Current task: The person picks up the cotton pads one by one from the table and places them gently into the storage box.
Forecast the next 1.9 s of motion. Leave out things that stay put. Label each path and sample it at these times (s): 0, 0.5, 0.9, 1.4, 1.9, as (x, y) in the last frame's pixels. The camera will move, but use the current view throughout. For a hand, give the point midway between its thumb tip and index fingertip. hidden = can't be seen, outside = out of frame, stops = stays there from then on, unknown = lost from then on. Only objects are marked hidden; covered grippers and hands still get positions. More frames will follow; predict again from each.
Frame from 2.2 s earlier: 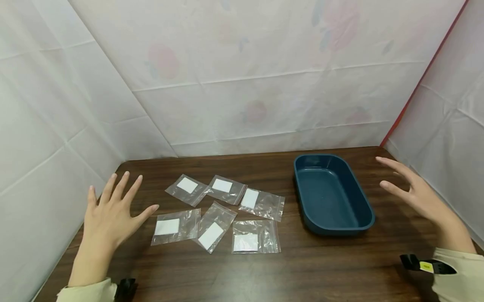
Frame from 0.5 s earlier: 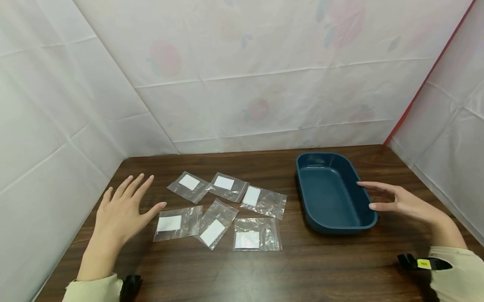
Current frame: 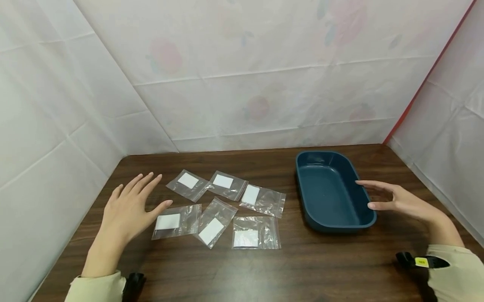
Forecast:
left hand: (159, 188) (175, 193) (191, 200) (207, 205) (224, 206)

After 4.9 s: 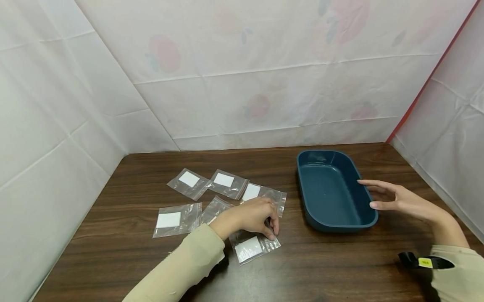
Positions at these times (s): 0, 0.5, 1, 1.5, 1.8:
cotton pad in clear zip bag: (255, 242) (256, 244) (258, 248) (272, 240) (277, 227)
left hand: (269, 239) (271, 239) (272, 233) (275, 220) (279, 212)

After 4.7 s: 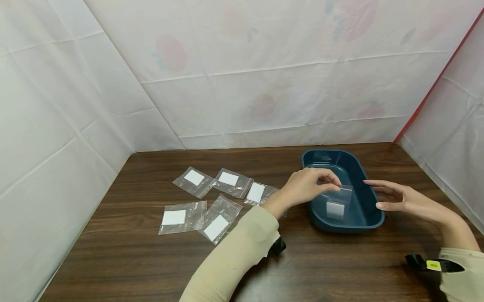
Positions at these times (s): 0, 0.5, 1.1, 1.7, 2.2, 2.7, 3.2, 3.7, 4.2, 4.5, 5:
cotton pad in clear zip bag: (334, 202) (330, 197) (329, 194) (329, 200) stops
cotton pad in clear zip bag: (263, 195) (263, 195) (263, 195) (263, 195) (263, 195) (263, 195) (263, 195) (263, 195) (263, 195) (278, 204) (278, 203)
left hand: (335, 189) (330, 182) (331, 180) (332, 190) (320, 194) (302, 191) (290, 198) (282, 198) (281, 200) (279, 202) (279, 204)

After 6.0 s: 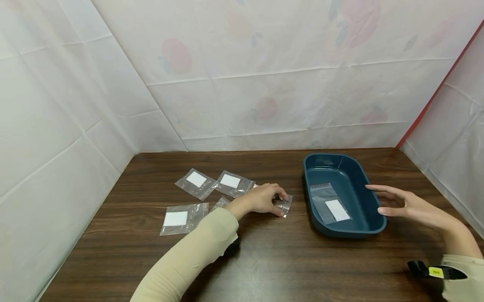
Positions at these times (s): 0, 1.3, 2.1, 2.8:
cotton pad in clear zip bag: (281, 205) (278, 197) (274, 187) (275, 181)
left hand: (280, 209) (278, 201) (276, 190) (279, 177)

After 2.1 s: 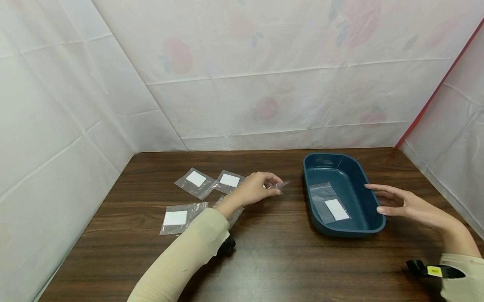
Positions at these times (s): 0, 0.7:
left hand: (276, 189) (279, 176)

